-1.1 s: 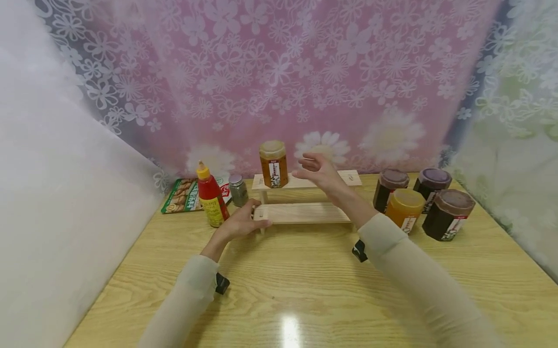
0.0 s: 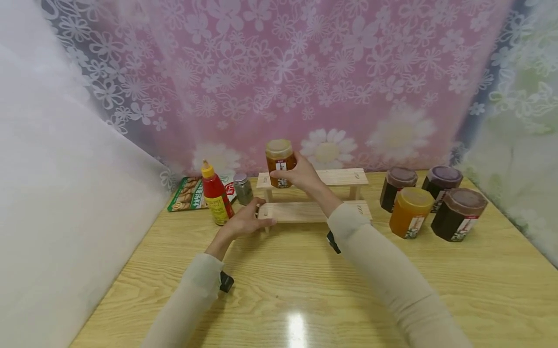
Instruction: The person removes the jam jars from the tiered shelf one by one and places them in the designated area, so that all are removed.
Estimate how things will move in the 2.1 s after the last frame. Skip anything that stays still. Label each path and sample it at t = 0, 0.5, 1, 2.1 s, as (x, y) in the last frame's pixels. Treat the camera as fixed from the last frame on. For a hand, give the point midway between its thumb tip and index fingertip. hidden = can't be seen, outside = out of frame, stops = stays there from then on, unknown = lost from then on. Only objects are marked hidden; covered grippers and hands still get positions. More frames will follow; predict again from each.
amber jam jar with pale lid: (281, 163) (295, 170) (308, 177) hidden
right hand: (283, 161) (297, 170) (309, 178) unknown

